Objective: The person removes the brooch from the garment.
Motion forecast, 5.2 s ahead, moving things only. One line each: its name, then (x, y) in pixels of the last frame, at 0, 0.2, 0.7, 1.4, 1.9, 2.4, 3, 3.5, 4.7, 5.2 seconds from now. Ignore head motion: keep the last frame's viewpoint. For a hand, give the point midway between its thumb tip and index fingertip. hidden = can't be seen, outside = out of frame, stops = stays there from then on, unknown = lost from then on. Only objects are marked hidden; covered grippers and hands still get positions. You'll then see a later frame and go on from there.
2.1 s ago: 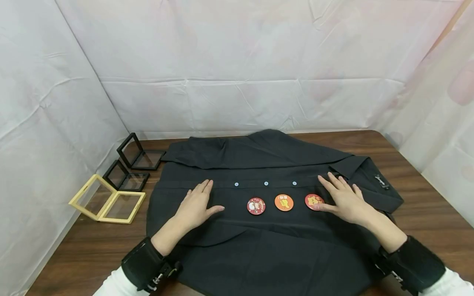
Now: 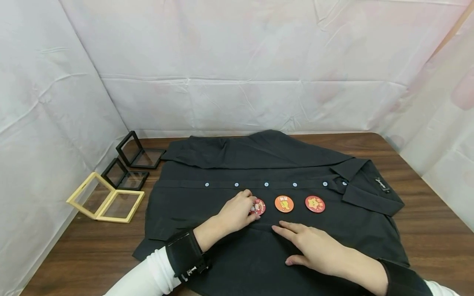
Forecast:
round red and white pin badge: (258, 207) (258, 207) (260, 206) (260, 206) (260, 204) (260, 201) (260, 198) (258, 195) (254, 193) (253, 193)
left hand: (257, 211) (259, 212) (260, 215) (258, 213) (259, 213) (261, 208) (261, 201) (259, 198) (253, 192) (251, 191)
right hand: (279, 247) (278, 251) (278, 257) stops

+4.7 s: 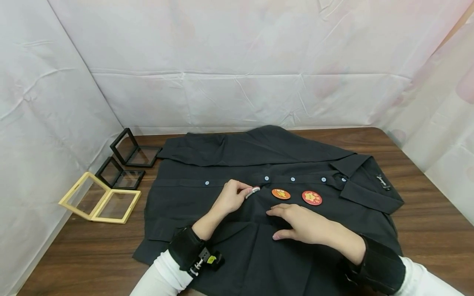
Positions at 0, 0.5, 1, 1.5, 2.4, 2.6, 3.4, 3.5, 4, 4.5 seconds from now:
right hand: (270, 229) (267, 216) (263, 198) (261, 186) (256, 190) (256, 192) (255, 192) (255, 192) (253, 191) (251, 187)

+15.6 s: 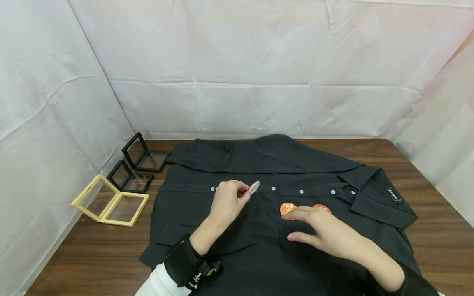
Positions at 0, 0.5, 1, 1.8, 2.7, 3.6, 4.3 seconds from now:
round red and white pin badge: (253, 188) (259, 187) (267, 188) (269, 188) stops
left hand: (248, 192) (253, 190) (259, 191) (260, 192) (262, 194) unknown
right hand: (285, 231) (280, 202) (276, 187) stops

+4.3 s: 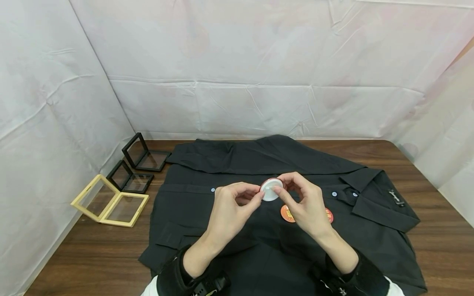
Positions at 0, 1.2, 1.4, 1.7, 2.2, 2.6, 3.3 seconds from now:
round red and white pin badge: (271, 189) (265, 187) (260, 187) (249, 185) (231, 186) (217, 183) hidden
left hand: (263, 195) (259, 195) (255, 195) (245, 193) (227, 194) (213, 190) unknown
right hand: (274, 188) (273, 186) (273, 192) (271, 204) (269, 239) (275, 261) unknown

